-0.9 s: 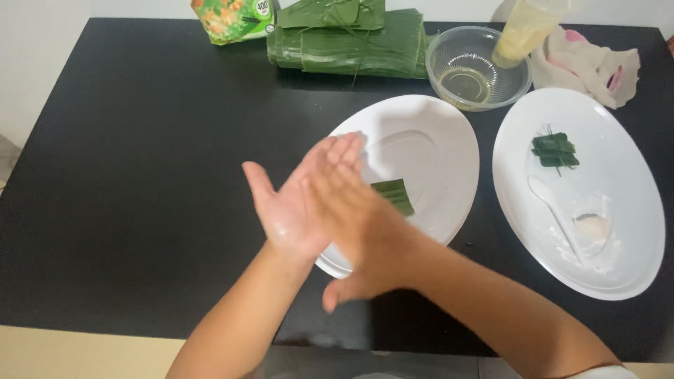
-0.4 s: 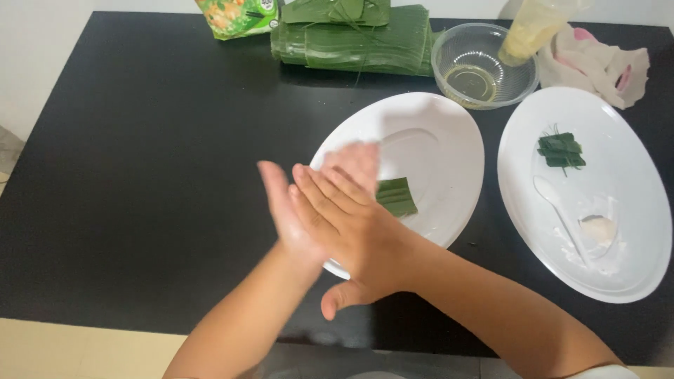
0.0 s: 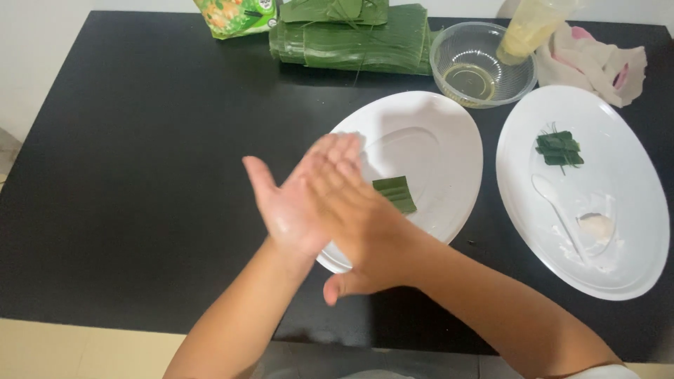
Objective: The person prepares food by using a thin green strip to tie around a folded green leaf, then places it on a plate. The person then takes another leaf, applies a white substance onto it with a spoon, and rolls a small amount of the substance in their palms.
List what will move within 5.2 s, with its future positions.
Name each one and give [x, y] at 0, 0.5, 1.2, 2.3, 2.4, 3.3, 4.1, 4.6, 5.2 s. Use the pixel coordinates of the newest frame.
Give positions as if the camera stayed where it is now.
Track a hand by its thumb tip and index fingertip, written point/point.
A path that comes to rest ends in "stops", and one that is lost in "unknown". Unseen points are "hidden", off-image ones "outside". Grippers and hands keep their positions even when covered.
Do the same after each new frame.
small white dough ball: hidden hidden hidden [312, 191] hidden hidden [335, 205] [342, 214] [333, 212]
left hand: [249, 160]/[336, 134] [243, 157]/[332, 132] [259, 160]/[349, 140] [233, 155]/[321, 120] [243, 153]/[333, 123] [293, 158]/[344, 140] [277, 159]/[363, 131] [289, 162]/[375, 142] [273, 158]/[360, 131]
right hand: [329, 301]/[304, 184] [332, 301]/[303, 182] [333, 288]/[305, 177] [343, 259]/[315, 183] [347, 269]/[312, 196] [368, 278]/[338, 197] [362, 273]/[328, 209] [355, 265]/[336, 199] [358, 296]/[326, 214]

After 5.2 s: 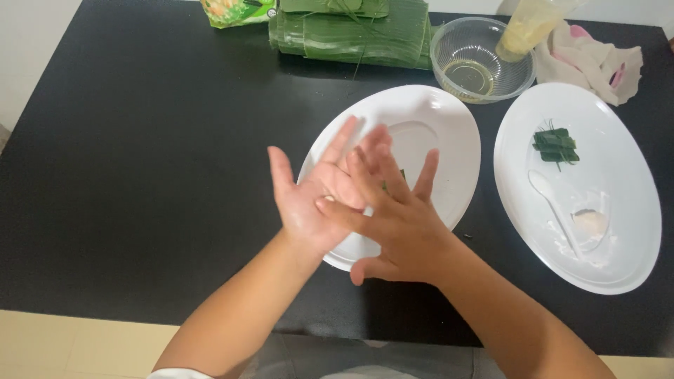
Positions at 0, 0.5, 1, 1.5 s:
small white dough ball: [330, 199] [336, 193] [341, 197] [345, 200]
left hand: [270, 144]/[359, 119] [281, 145]/[370, 127] [274, 144]/[363, 121] [301, 149]/[375, 136]
right hand: [353, 283]/[323, 201] [363, 252]/[337, 181] [361, 266]/[330, 192] [360, 193]/[354, 202]

